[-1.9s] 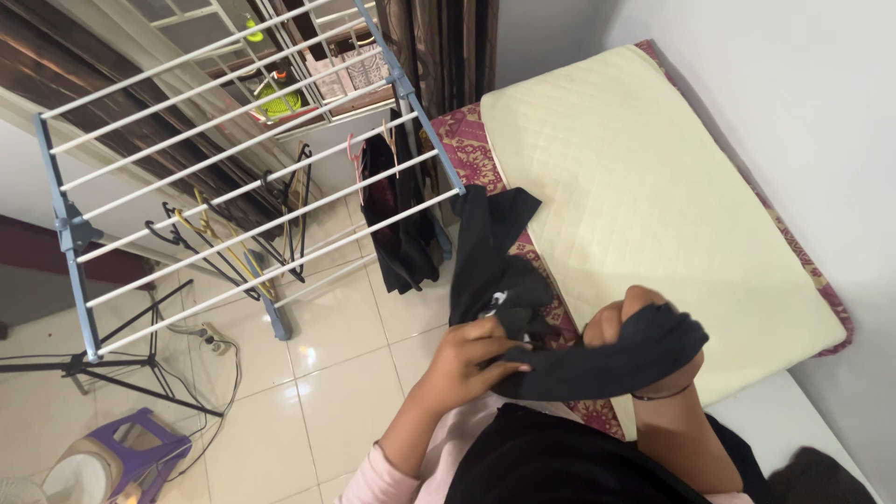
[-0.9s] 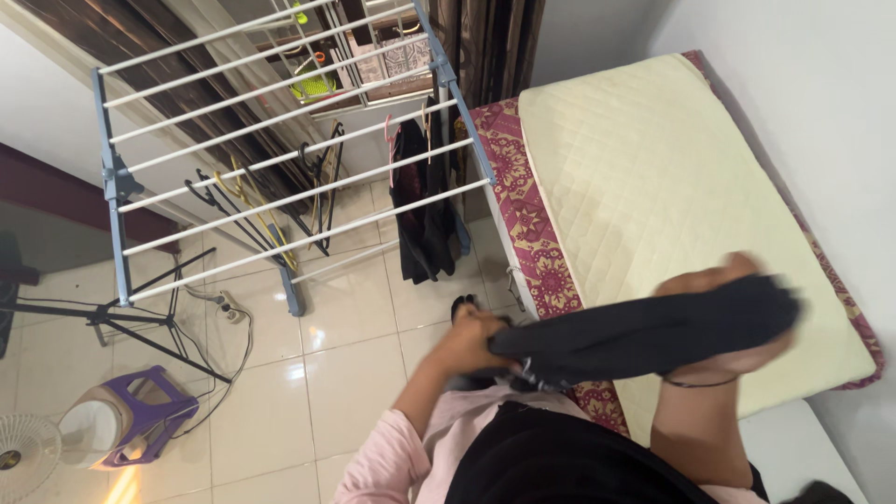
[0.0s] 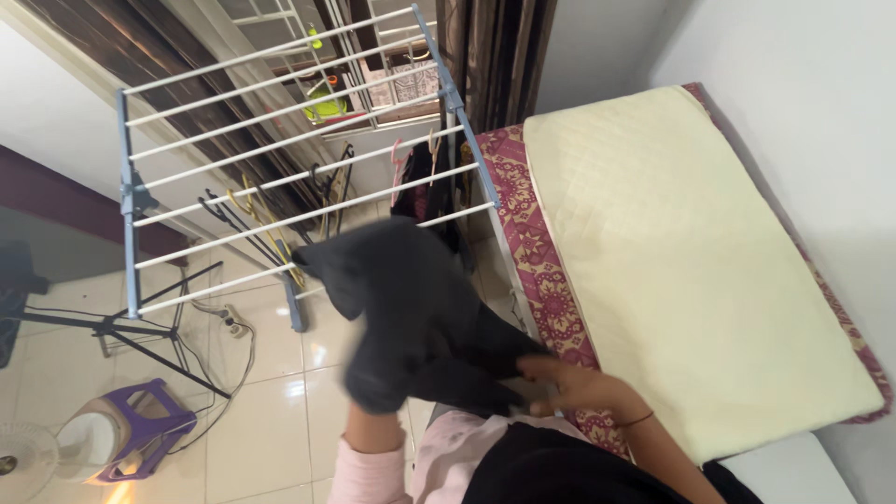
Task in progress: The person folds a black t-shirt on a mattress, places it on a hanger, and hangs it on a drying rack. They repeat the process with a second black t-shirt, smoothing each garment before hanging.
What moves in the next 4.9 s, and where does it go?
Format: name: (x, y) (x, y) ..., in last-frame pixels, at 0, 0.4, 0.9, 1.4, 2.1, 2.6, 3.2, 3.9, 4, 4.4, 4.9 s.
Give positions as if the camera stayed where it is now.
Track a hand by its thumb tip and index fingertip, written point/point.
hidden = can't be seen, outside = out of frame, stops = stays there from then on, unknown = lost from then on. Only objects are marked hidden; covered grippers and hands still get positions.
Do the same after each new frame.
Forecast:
black t-shirt with printed patches: (420, 322) (493, 345) (464, 353) (433, 336) (464, 331) (625, 254) (603, 268) (617, 276) (615, 280) (620, 282) (626, 286)
left hand: (435, 339)/(445, 290) (557, 402)/(581, 339) (487, 390)/(486, 354) (469, 350)/(460, 331) (458, 271)/(425, 246) (678, 132)/(672, 63) (530, 301)/(523, 261) (535, 389)/(542, 367) (532, 379)/(540, 370) (562, 385)/(563, 375) (529, 387)/(536, 349)
right hand: (533, 401)/(518, 366) (598, 296)/(528, 314) (479, 399)/(487, 321) (524, 330)/(503, 306) (639, 361)/(647, 336) (835, 373)/(850, 378) (703, 435)/(752, 460) (812, 493)/(801, 479) (825, 495)/(811, 482) (831, 503)/outside outside

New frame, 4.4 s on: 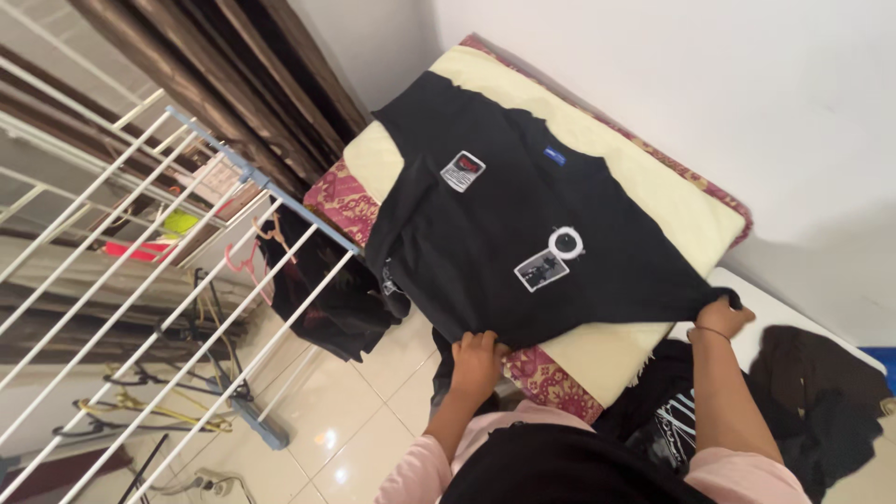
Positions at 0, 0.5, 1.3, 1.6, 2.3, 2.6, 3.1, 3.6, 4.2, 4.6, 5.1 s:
left hand: (500, 348)/(497, 340) (475, 370)/(460, 337) (432, 373)/(430, 368) (378, 318)/(377, 314) (349, 252)/(341, 247) (337, 244)/(321, 238) (456, 337)/(454, 341) (491, 356)/(488, 361) (516, 380)/(503, 386) (531, 402)/(510, 397) (532, 414)/(521, 408)
right hand: (731, 297)/(739, 295) (744, 296)/(755, 287) (672, 291)/(696, 277) (535, 341)/(547, 324) (533, 359)/(550, 341) (539, 367)/(550, 346) (540, 361)/(554, 345) (542, 359)/(550, 338) (549, 360)/(552, 339) (558, 367)/(562, 346) (575, 352)/(582, 337)

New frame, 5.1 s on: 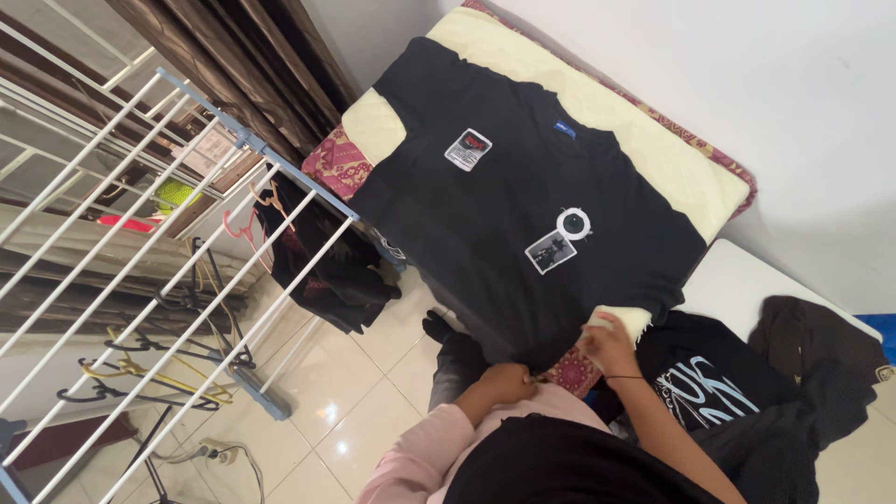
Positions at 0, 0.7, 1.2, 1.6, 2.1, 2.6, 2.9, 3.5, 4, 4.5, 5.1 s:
black t-shirt with printed patches: (507, 210) (503, 215) (498, 230) (504, 236) (510, 235) (498, 175) stops
black plastic hanger: (213, 297) (213, 297) (213, 297) (213, 297) (213, 297) (213, 297) (213, 297) (213, 297) (207, 298) (196, 294) (210, 320)
left hand: (541, 390)/(529, 385) (474, 385)/(485, 381) (457, 333)/(462, 295) (408, 248)/(386, 204) (412, 249)/(387, 204) (293, 218)/(291, 212) (169, 331)/(176, 319) (140, 417)/(136, 411) (143, 328)/(127, 328) (118, 310)/(105, 299) (92, 316)/(85, 305)
right hand: (585, 327)/(592, 312) (665, 295)/(657, 303) (707, 291)/(718, 299) (658, 200)/(694, 186) (646, 186)/(686, 184) (320, 412)/(317, 391) outside (321, 442)/(321, 446) (287, 301)/(269, 279) (278, 275)/(282, 258) (267, 274)/(272, 257)

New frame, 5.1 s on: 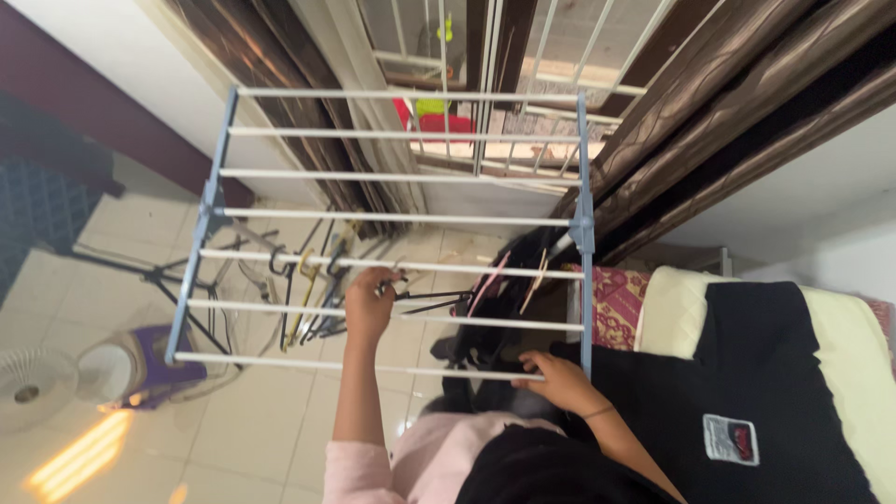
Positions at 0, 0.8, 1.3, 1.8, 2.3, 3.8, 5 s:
black plastic hanger: (413, 298) (390, 307) (392, 347) (406, 371) outside outside outside
left hand: (390, 286)/(396, 274) (366, 294)/(365, 286) (347, 324)/(343, 322) (380, 413)/(356, 364) outside outside outside
right hand: (514, 384)/(523, 358) (513, 392)/(522, 358) (520, 348)/(508, 336) (539, 378)/(516, 382) outside outside outside

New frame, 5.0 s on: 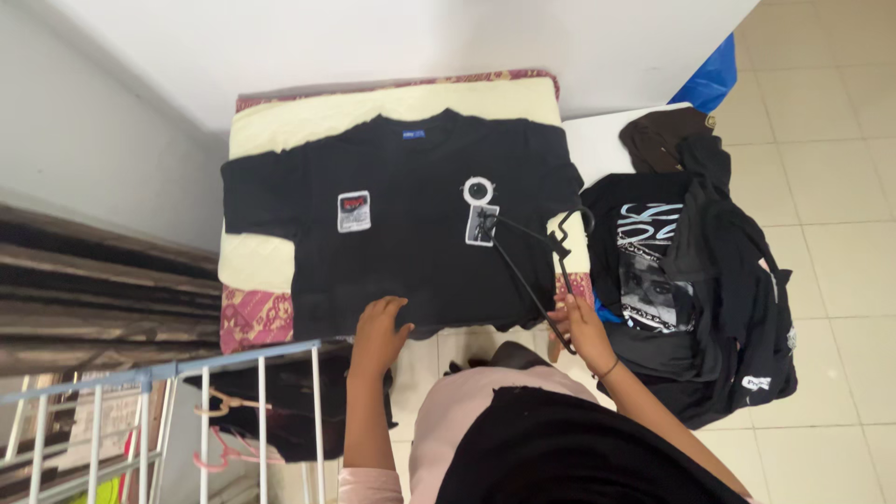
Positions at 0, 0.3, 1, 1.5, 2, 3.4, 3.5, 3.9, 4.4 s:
black plastic hanger: (539, 266) (529, 245) (495, 172) (483, 146) (485, 149) (479, 150) (484, 142) (470, 141) (472, 130)
left hand: (411, 326)/(404, 299) (419, 291)/(410, 263) (414, 298)/(369, 269) (423, 298)/(373, 262) (427, 296)/(371, 260) stops
right hand: (570, 297)/(555, 300) (559, 281)/(547, 284) (523, 194)/(512, 205) (513, 153)/(504, 167) (522, 158)/(511, 173) (515, 173)/(506, 181) (516, 167)/(507, 174) (504, 161)/(496, 170) (507, 129)/(498, 142)

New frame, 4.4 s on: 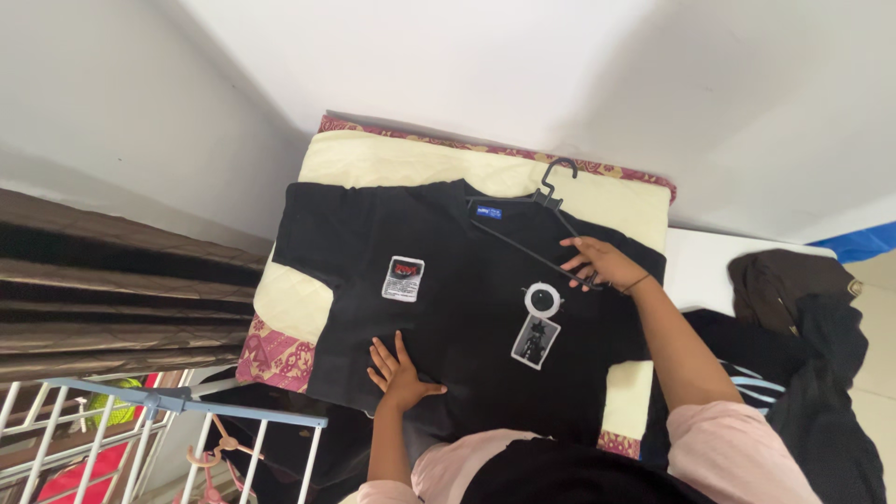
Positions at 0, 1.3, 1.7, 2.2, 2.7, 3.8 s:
black t-shirt with printed patches: (466, 311) (466, 311) (466, 311) (457, 303) (456, 309) (401, 417)
black plastic hanger: (539, 227) (485, 191) (480, 185) (465, 193) (438, 223) (281, 491)
left hand: (446, 392)/(392, 333) (449, 382)/(397, 324) (450, 251)/(424, 228) (443, 193)/(424, 185) (407, 226)/(396, 229) outside
right hand: (578, 241)/(564, 246) (536, 200)/(530, 190) (544, 221)/(535, 199) (536, 216)/(533, 200) (527, 232)/(528, 214) (395, 385)/(387, 359)

